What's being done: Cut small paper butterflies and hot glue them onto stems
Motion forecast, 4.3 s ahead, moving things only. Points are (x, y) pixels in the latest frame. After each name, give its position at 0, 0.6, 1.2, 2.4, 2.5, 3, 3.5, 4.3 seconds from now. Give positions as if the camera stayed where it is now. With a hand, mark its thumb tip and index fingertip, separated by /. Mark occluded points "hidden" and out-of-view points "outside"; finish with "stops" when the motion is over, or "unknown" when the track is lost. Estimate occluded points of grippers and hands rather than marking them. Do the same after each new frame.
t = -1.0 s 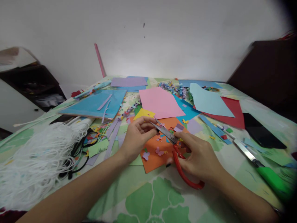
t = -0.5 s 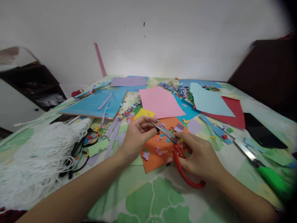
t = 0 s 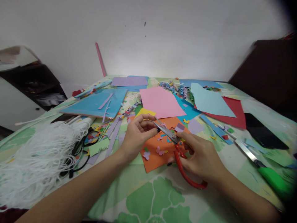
right hand: (173, 153)/(174, 137) (173, 152)/(175, 137) (174, 152)/(175, 137) (178, 151)/(175, 140) (178, 151)/(175, 139) (176, 151)/(175, 140) (169, 157)/(174, 140) (170, 163)/(171, 144)

